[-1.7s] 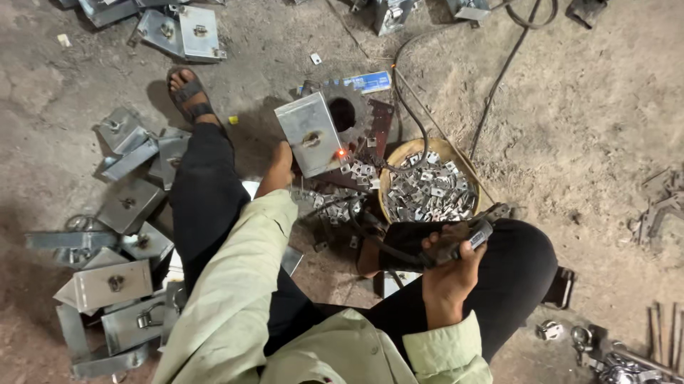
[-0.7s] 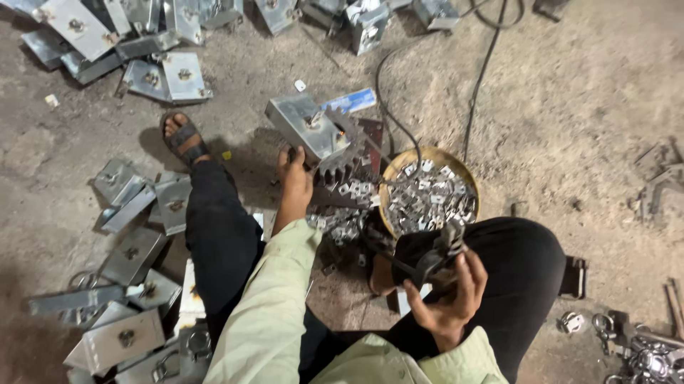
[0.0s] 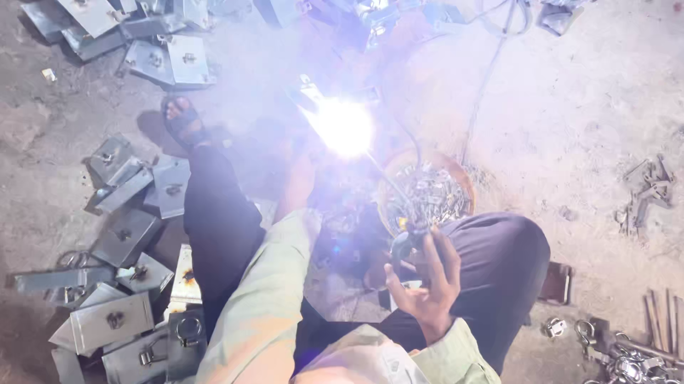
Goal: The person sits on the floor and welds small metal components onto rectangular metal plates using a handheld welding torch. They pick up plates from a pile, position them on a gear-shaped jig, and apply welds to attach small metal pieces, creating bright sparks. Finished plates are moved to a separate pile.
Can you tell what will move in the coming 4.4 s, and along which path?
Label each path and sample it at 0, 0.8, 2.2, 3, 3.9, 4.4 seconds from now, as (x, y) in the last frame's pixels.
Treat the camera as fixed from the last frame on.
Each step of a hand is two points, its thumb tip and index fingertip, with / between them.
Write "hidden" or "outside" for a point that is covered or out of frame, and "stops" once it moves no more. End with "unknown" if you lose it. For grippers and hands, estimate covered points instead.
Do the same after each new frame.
welding electrode holder with rod: (411, 252) (408, 199) (547, 185) (553, 170) (480, 193) (440, 209)
rectangular metal box plate: (326, 119) (325, 119) (346, 118) stops
small metal tab: hidden hidden hidden hidden (346, 165) (317, 152)
left hand: (309, 139)/(300, 131) (306, 139)/(297, 128) (367, 170)/(361, 179) (373, 195)/(375, 189) (347, 172)/(344, 168) (318, 150)/(319, 158)
right hand: (392, 264)/(426, 236) (393, 234)/(421, 183) (509, 197)/(576, 181) (510, 188)/(579, 170) (440, 214)/(510, 184) (411, 233)/(462, 199)

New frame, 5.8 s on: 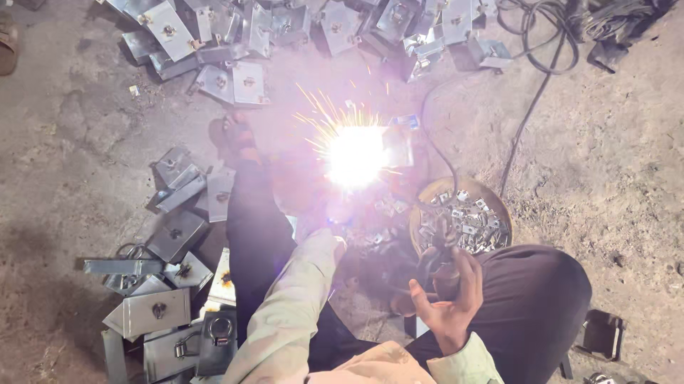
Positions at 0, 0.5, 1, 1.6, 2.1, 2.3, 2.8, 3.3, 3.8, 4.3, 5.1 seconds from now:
welding electrode holder with rod: (440, 261) (443, 260) (460, 261) (479, 260) (495, 260) (493, 259) (449, 261) (438, 254) (436, 235) (435, 230) (523, 211)
rectangular metal box plate: (379, 146) (379, 146) (379, 146) (371, 153) (366, 169) (373, 162) (359, 143) (364, 141) (364, 139) (363, 140) (354, 142)
small metal tab: hidden hidden hidden (345, 173) (377, 196) (376, 195) (392, 154) hidden hidden hidden hidden
left hand: (348, 177)/(349, 180) (348, 177)/(349, 182) (345, 171)/(346, 178) (331, 137)/(318, 128) (339, 182)/(339, 180) (341, 168)/(343, 167) (351, 167)/(353, 168) (353, 169)/(354, 169) (355, 167)/(357, 169) (353, 168)/(355, 171) (349, 168)/(352, 170)
right hand: (416, 280)/(457, 249) (419, 280)/(459, 246) (425, 271)/(476, 245) (440, 272)/(500, 253) (453, 274)/(515, 259) (454, 275)/(516, 257) (424, 278)/(450, 256) (418, 266)/(442, 241) (417, 260)/(448, 219) (417, 258)/(446, 212) (488, 229)/(535, 212)

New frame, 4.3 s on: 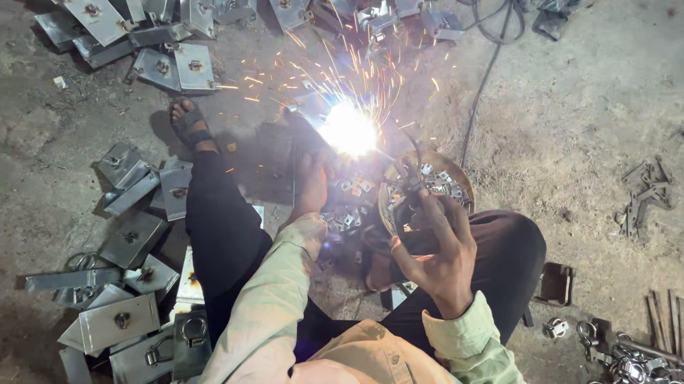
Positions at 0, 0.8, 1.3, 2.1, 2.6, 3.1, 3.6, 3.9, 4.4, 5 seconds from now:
welding electrode holder with rod: (415, 208) (495, 179) (469, 194) (461, 193) (451, 164) (446, 163) (451, 177) (461, 182) (474, 181) (482, 182)
rectangular metal box plate: (329, 123) (320, 125) (326, 145) hidden hidden hidden hidden hidden hidden hidden
rectangular metal box plate: hidden hidden hidden hidden hidden hidden (151, 142) (293, 77) (349, 120) (345, 123)
left hand: (321, 154)/(324, 156) (317, 154)/(320, 156) (329, 154)/(327, 148) (182, 272)/(164, 271) (229, 211)/(186, 220) (222, 209)/(179, 222) (168, 175)/(159, 176) (276, 115)/(268, 114) (324, 156)/(310, 99) (344, 181)/(351, 169)
right hand: (399, 238)/(424, 189) (464, 201)/(505, 179) (485, 182)/(462, 179) (480, 181)/(453, 175) (470, 164)/(446, 170) (466, 161)/(448, 158) (468, 178)/(443, 167) (477, 182)/(450, 173) (493, 182)/(464, 170) (495, 191)/(471, 175)

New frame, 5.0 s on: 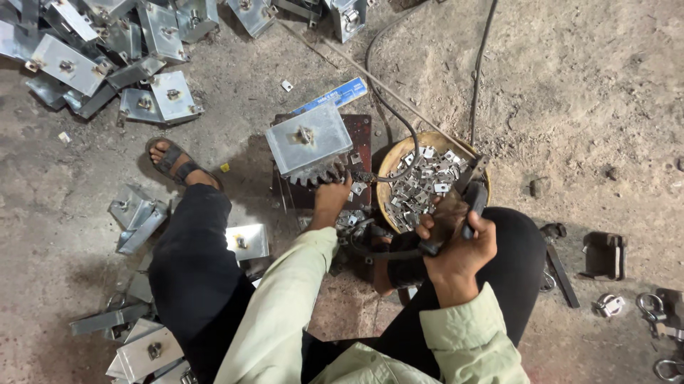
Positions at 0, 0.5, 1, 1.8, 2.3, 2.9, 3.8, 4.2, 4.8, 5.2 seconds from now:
welding electrode holder with rod: (462, 205) (442, 204) (402, 218) (456, 210) (448, 215) (395, 261) (384, 263) (384, 264) (390, 252) (421, 232)
left hand: (342, 189)/(348, 175) (338, 190)/(338, 193) (287, 172)/(284, 170) (309, 172)/(304, 174) (303, 180)/(304, 180) (297, 177)/(302, 184) (294, 178)/(302, 187) (295, 177)/(302, 182) (298, 173)/(304, 173) (293, 172)/(301, 184)
right hand: (477, 216)/(450, 195) (411, 231)/(458, 185) (380, 242)/(420, 196) (430, 225)/(467, 182) (423, 243)/(469, 201) (372, 290)/(418, 242) (370, 288)/(405, 241) (364, 288)/(398, 239) (371, 281)/(401, 225) (391, 264)/(443, 219)

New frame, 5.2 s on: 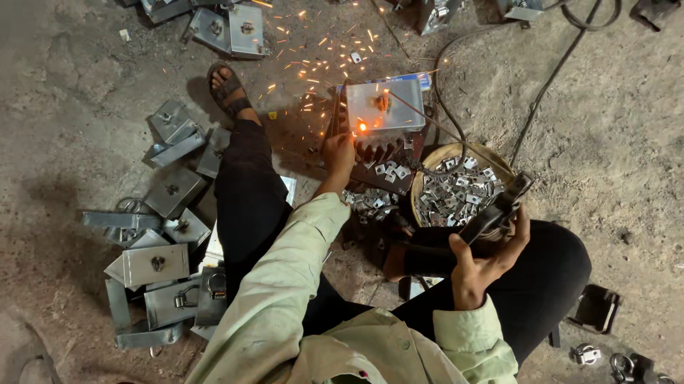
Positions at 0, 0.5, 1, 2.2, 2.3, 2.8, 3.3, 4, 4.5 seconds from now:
welding electrode holder with rod: (496, 213) (517, 225) (524, 228) (419, 229) (415, 228) (408, 216) (420, 213) (551, 198) (583, 195)
rectangular metal box plate: (385, 106) (385, 106) (366, 123) (353, 100) (355, 103) (354, 102) (354, 99) (392, 107) (392, 107)
small metal tab: (361, 132) (362, 135) (377, 154) hidden hidden hidden hidden (422, 84) (422, 84)
left hand: (350, 134)/(354, 147) (334, 109)/(315, 108) (326, 138)/(336, 141) (337, 126)/(335, 119) (330, 121)/(334, 119) (331, 120)/(336, 121) (333, 117)/(338, 118) (392, 126)/(397, 130) (401, 170)/(395, 168)
right hand: (454, 236)/(522, 207) (476, 237)/(544, 219) (485, 240)/(550, 225) (400, 253)/(444, 211) (396, 255)/(437, 210) (391, 246)/(428, 191) (404, 245)/(441, 190) (505, 212)/(586, 188) (537, 210)/(615, 189)

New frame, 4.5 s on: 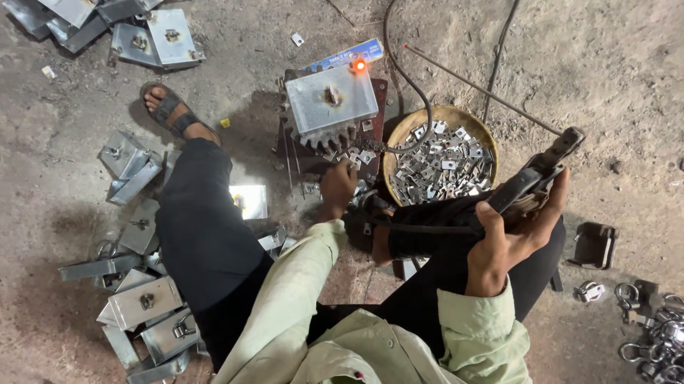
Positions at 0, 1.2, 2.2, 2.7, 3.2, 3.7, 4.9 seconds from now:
welding electrode holder with rod: (528, 183) (473, 201) (431, 236) (399, 245) (400, 246) (397, 239) (401, 230)
left hand: (358, 166)/(352, 164) (307, 151)/(300, 148) (308, 148)/(307, 151) (304, 149)/(306, 151) (304, 150)/(306, 152) (306, 150)/(302, 146) (302, 149)/(300, 151)
right hand: (485, 207)/(559, 171) (437, 225)/(501, 177) (397, 262)/(458, 218) (380, 271)/(424, 226) (380, 271)/(422, 225) (375, 268)/(417, 222) (381, 256)/(418, 209)

